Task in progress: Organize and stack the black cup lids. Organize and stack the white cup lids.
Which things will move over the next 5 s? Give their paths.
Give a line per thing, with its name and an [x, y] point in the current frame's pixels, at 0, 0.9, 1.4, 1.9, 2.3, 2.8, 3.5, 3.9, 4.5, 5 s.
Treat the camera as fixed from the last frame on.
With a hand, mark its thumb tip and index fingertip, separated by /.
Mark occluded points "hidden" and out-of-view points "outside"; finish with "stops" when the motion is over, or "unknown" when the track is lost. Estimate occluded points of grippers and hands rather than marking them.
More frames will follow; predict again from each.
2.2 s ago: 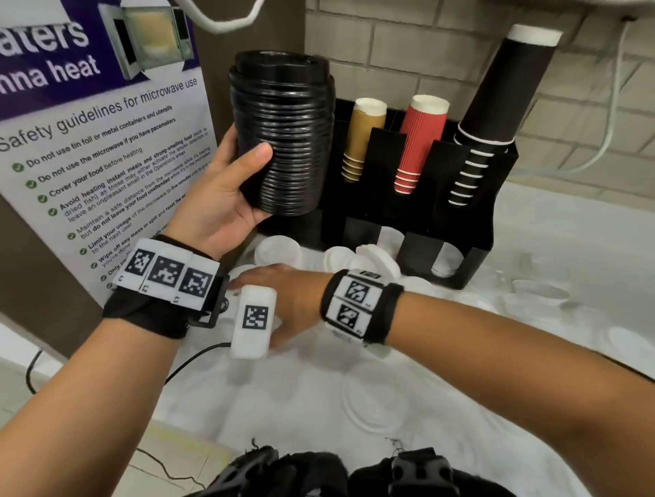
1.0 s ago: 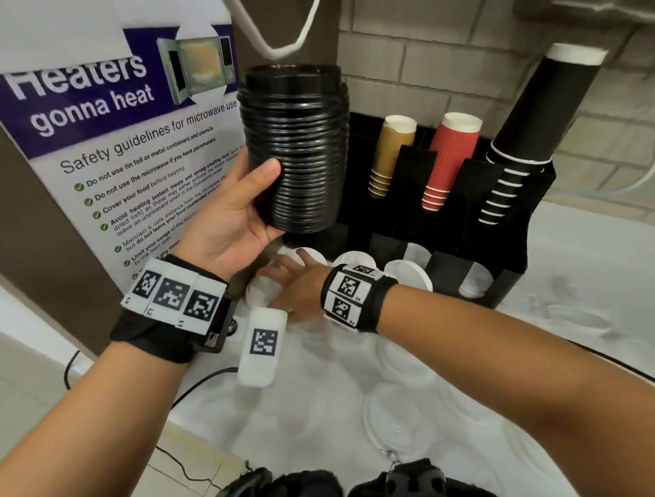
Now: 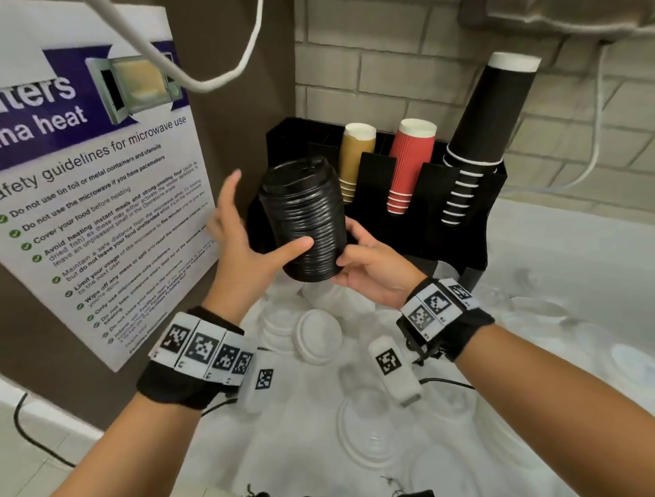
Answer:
stack of black cup lids: [305, 218] [238, 349] [227, 340] [226, 344] [202, 326] stops
stack of white cup lids: [381, 265] [381, 265] [381, 265] [381, 265] [381, 265] [377, 240] [373, 206] [328, 256] [310, 284] [315, 293]
left hand: [309, 239]/[247, 172] [269, 290]/[232, 274] [248, 292]/[226, 282] [248, 292]/[231, 283] [329, 249]/[342, 245] [323, 265]/[335, 262] [342, 244]/[327, 222] [342, 254]/[323, 205] [326, 263]/[320, 228] [318, 260]/[328, 235]
right hand: [333, 264]/[322, 216] [255, 382]/[245, 328] [247, 370]/[245, 330] [256, 352]/[244, 317] [382, 227]/[388, 225] [371, 261]/[376, 234] [402, 195]/[392, 177] [350, 249]/[357, 240] [383, 439]/[335, 395] [373, 449]/[332, 384]

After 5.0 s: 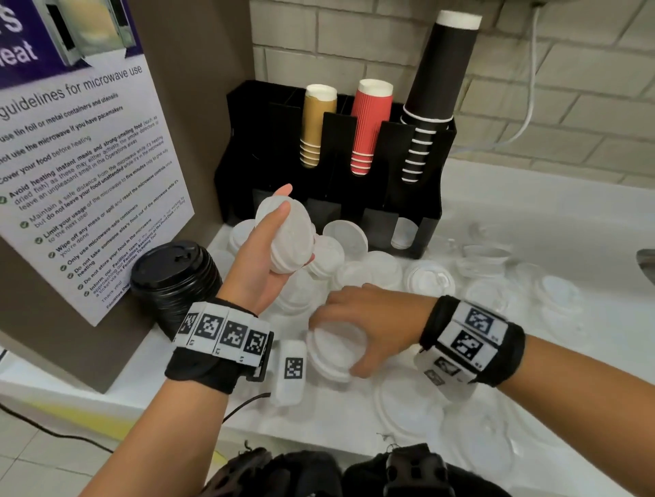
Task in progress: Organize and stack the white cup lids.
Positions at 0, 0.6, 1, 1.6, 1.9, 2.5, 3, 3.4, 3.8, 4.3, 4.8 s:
stack of white cup lids: [286, 234] [319, 241] [328, 253] [311, 249] [323, 250] [355, 261] [359, 257] [331, 237] [336, 236] [315, 236] [311, 232]
large white cup lid: [337, 350] [339, 244] [343, 254] hidden hidden hidden hidden hidden hidden hidden hidden
large white cup lid: [409, 403] [409, 403] [409, 403] [409, 403] [404, 403] [374, 252] [372, 257] hidden hidden hidden hidden
large white cup lid: [478, 436] [478, 436] [478, 436] [478, 436] [478, 436] [478, 436] [478, 436] [478, 436] [460, 427] [382, 291] [335, 232]
left hand: [287, 205]/[295, 185] [321, 210]/[329, 184] [335, 215]/[341, 194] [329, 235]/[317, 207] [335, 234]/[326, 207] [355, 222]/[378, 215] [372, 232]/[381, 213] [331, 210]/[330, 195] [339, 211]/[338, 192] [320, 219]/[322, 197] [314, 198]/[329, 194]
right hand: [346, 372]/[307, 324] [329, 265]/[343, 210] [334, 276]/[342, 217] [413, 425]/[361, 370] [427, 430]/[365, 383] [370, 270]/[372, 215] [366, 273]/[369, 212] [503, 467]/[431, 377] [484, 479]/[419, 401] [380, 322]/[368, 266] [328, 255]/[330, 200]

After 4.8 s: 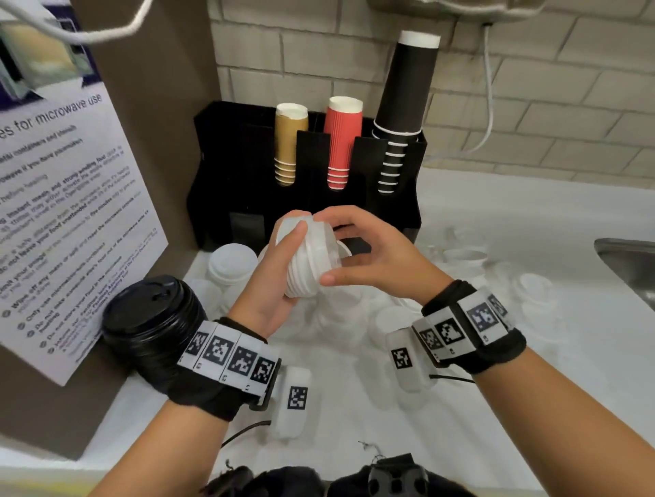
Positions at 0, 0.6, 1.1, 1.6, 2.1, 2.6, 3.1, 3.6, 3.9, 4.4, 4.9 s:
stack of white cup lids: [302, 258] [302, 258] [190, 216] [187, 217] [190, 223] [198, 221] [196, 228] [244, 244] [258, 245] [203, 216] [172, 206]
small white cup lid: hidden hidden [281, 314] [299, 307] hidden hidden hidden hidden hidden hidden hidden
white cup lid: hidden hidden [242, 306] [242, 306] [242, 306] [239, 313] [252, 267] [278, 237] [280, 241] hidden hidden
white cup lid: hidden hidden [235, 265] [235, 265] [235, 265] [235, 265] [235, 265] [235, 265] [235, 265] [235, 265] [220, 268]
left hand: [301, 222]/[313, 214] [323, 249]/[313, 220] [180, 187]/[192, 169] [179, 188]/[190, 170] [185, 195]/[193, 172] [194, 195]/[204, 179] [198, 211]/[206, 183] [251, 215]/[245, 197] [264, 218]/[261, 195] [212, 191]/[195, 171] [171, 175]/[162, 155]
right hand: [320, 279]/[316, 222] [323, 264]/[309, 210] [277, 308]/[260, 281] [301, 322]/[280, 306] [229, 324]/[235, 284] [250, 331]/[242, 288] [239, 275]/[223, 241] [277, 248]/[276, 204] [276, 249]/[270, 204] [258, 194]/[245, 190] [233, 292]/[206, 251]

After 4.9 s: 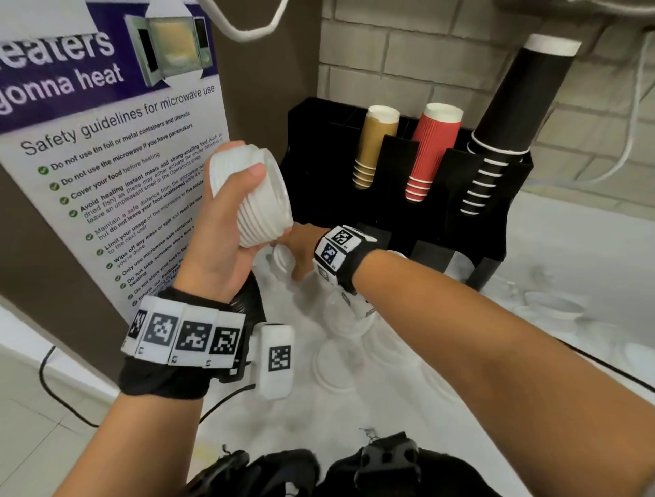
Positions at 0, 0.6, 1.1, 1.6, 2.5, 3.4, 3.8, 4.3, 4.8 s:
stack of white cup lids: [253, 196] [248, 191] [246, 195] [241, 196] [287, 216] [315, 232] [281, 208] [278, 211] [312, 226]
white cup lid: [283, 258] [283, 259] [283, 259] [279, 264] [343, 212] [339, 228] hidden hidden hidden
white cup lid: hidden hidden hidden hidden [350, 271] [346, 269] [344, 269] [343, 256] [348, 218]
left hand: [258, 167]/[254, 146] [254, 164]/[246, 141] [252, 166]/[248, 146] [248, 168]/[243, 148] [307, 193]/[289, 171] [346, 229]/[325, 183] [299, 199]/[279, 162] [297, 201]/[275, 166] [331, 212]/[311, 180]
right hand: [290, 283]/[274, 239] [294, 280]/[293, 255] [310, 306]/[296, 291] [287, 283]/[264, 249] [343, 209]/[335, 185] [335, 242]/[336, 187] [347, 255]/[359, 244] [354, 241]/[356, 231] [356, 230]/[347, 183]

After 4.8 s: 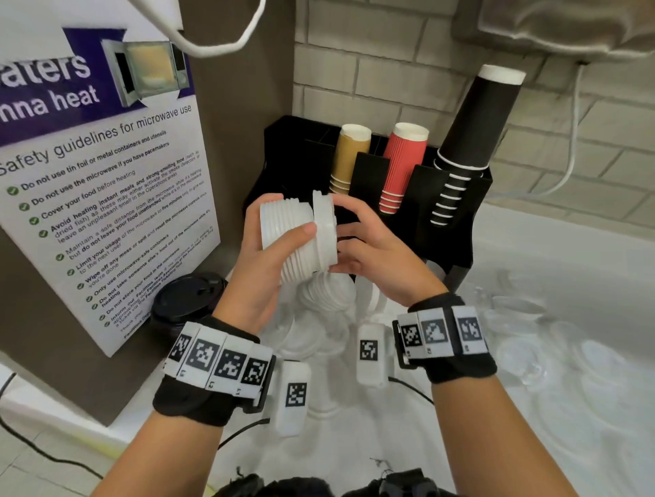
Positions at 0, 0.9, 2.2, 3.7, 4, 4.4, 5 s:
stack of white cup lids: [290, 240] [311, 259] [259, 233] [247, 225] [252, 230] [264, 235] [258, 234]
white cup lid: [324, 231] [334, 256] hidden hidden hidden hidden hidden
translucent white cup lid: hidden hidden hidden [334, 335] [379, 413] [385, 423] [385, 423]
left hand: [307, 226]/[288, 196] [330, 251]/[313, 211] [285, 226]/[255, 185] [270, 219]/[243, 181] [275, 223]/[249, 185] [291, 230]/[261, 189] [279, 228]/[253, 188]
right hand: [332, 243]/[323, 198] [330, 274]/[333, 222] [275, 280]/[279, 240] [354, 355]/[319, 307] [398, 416]/[366, 374] [308, 321]/[305, 270] [324, 308]/[301, 275]

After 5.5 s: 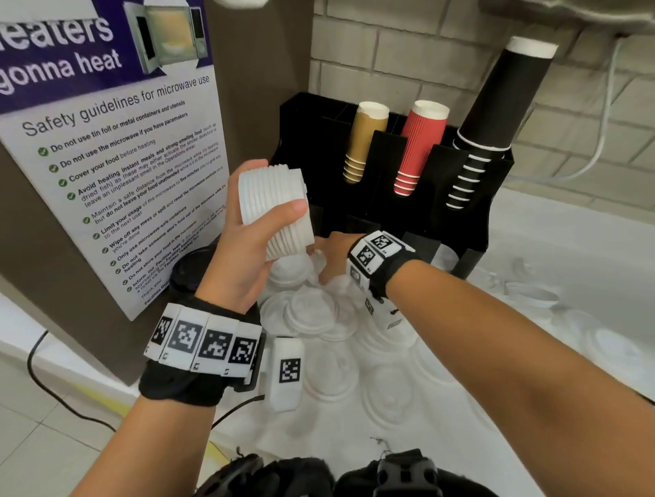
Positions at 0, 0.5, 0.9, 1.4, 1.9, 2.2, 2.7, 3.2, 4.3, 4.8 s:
stack of white cup lids: [275, 211] [330, 232] [359, 243] [364, 244] [322, 215] [317, 219] [307, 207] [325, 216] [366, 238] [357, 235]
white cup lid: [293, 270] [375, 230] [391, 244] [393, 246] hidden hidden hidden hidden hidden hidden
white cup lid: [379, 279] [379, 279] [379, 279] [379, 279] [379, 279] [376, 277] [355, 242] [361, 209] [399, 238] hidden
left hand: [299, 206]/[272, 164] [350, 228]/[331, 189] [384, 249]/[364, 197] [389, 250]/[371, 195] [345, 217]/[324, 173] [340, 222]/[318, 179] [334, 209]/[304, 166] [345, 216]/[318, 178] [388, 244]/[368, 193] [381, 242]/[356, 200]
right hand: [318, 286]/[306, 251] [374, 241]/[376, 199] [384, 264]/[393, 213] [385, 262]/[390, 209] [397, 248]/[387, 248] [396, 269]/[400, 273] [379, 233]/[360, 209] [364, 238]/[363, 218] [391, 257]/[397, 201] [396, 254]/[397, 205]

